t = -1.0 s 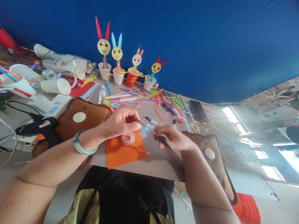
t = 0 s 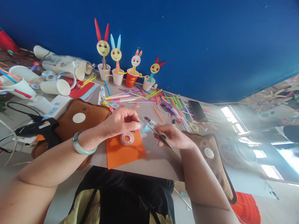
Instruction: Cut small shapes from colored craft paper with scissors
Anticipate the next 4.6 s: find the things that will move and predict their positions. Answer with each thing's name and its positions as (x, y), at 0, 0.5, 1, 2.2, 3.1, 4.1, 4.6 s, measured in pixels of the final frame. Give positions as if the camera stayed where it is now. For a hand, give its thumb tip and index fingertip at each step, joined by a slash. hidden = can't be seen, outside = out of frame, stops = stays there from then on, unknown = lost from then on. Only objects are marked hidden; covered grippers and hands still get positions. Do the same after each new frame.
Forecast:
black-handled scissors: (156, 133) (155, 133) (155, 134) (150, 119) (152, 119) (146, 120) (138, 118)
left hand: (141, 127)/(137, 126) (141, 125)/(137, 124) (141, 125)/(137, 124) (138, 121)/(138, 123) (138, 121)/(138, 125) (100, 114)/(107, 108) (99, 110)/(107, 110)
right hand: (157, 144)/(165, 140) (155, 145)/(161, 140) (155, 146)/(162, 141) (142, 127)/(144, 129) (143, 126)/(144, 130) (142, 127)/(146, 131) (137, 125)/(140, 129)

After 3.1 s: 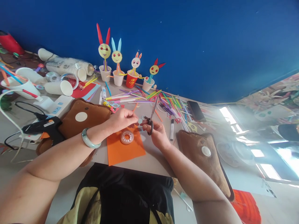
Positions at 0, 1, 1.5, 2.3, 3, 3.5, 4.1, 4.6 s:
black-handled scissors: (151, 118) (145, 119) (137, 117) (126, 114) (120, 111) (126, 108) (149, 113) (169, 111)
left hand: (138, 120)/(138, 124) (101, 113)/(108, 108) (101, 110)/(108, 109) (113, 113)/(107, 115) (113, 114)/(108, 115) (117, 117)/(111, 116) (115, 118)/(111, 119) (124, 139)/(127, 127)
right hand: (143, 125)/(144, 128) (141, 126)/(145, 130) (136, 124)/(140, 127) (126, 118)/(132, 123) (121, 114)/(127, 119) (122, 112)/(127, 118) (142, 118)/(146, 122) (163, 112)/(163, 117)

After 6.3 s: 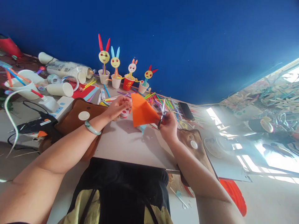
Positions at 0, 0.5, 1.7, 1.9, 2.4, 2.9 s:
black-handled scissors: (162, 114) (161, 110) (166, 111) (152, 119) (143, 124) (142, 124)
orange craft paper sheet: (143, 111) (135, 110) (136, 93) (129, 87) (132, 87) (125, 93)
left hand: (133, 103)/(131, 102) (133, 108)/(132, 106) (124, 99)/(123, 98) (121, 97)/(118, 96) (129, 101)/(126, 96) (133, 105)/(131, 109)
right hand: (155, 121)/(162, 117) (150, 112)/(155, 111) (155, 111)/(160, 113) (145, 121)/(150, 121) (137, 130)/(142, 129) (135, 130)/(141, 132)

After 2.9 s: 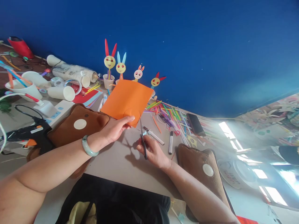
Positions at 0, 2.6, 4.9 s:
orange craft paper sheet: (127, 101) (130, 113) (132, 111)
left hand: (134, 116)/(132, 119) (140, 126)/(133, 127) (135, 122)/(133, 125)
right hand: (135, 145)/(141, 147) (142, 141)/(144, 147) (141, 142)/(146, 147)

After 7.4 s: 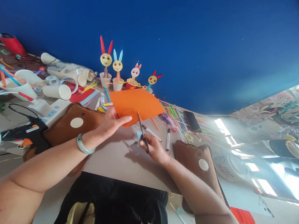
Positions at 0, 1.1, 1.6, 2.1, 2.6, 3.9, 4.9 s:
orange craft paper sheet: (136, 106) (139, 108) (140, 108) (141, 110) (141, 111) (143, 112) (145, 114)
left hand: (133, 116)/(133, 107) (136, 119)/(133, 109) (135, 118)/(132, 106) (135, 121)/(134, 108) (134, 120)/(135, 106) (133, 118)/(132, 101) (135, 122)/(137, 105)

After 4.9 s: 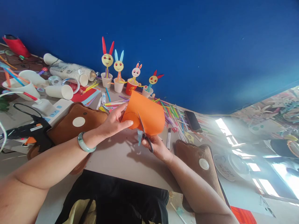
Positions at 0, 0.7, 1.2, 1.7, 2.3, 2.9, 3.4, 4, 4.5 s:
orange craft paper sheet: (146, 113) (147, 114) (152, 112) (155, 115) (158, 118) (157, 124) (156, 127) (160, 127) (162, 127)
left hand: (136, 121)/(138, 104) (135, 122)/(139, 104) (133, 121)/(136, 103) (132, 121)/(134, 103) (133, 117)/(134, 105) (138, 123)/(135, 123) (140, 125)/(136, 125) stops
right hand: (141, 140)/(146, 143) (141, 141)/(148, 142) (142, 140)/(150, 142) (140, 140)/(149, 142) (139, 139)/(146, 142) (138, 141)/(140, 139) (148, 135)/(144, 133) (146, 137)/(141, 137) (150, 133)/(141, 136)

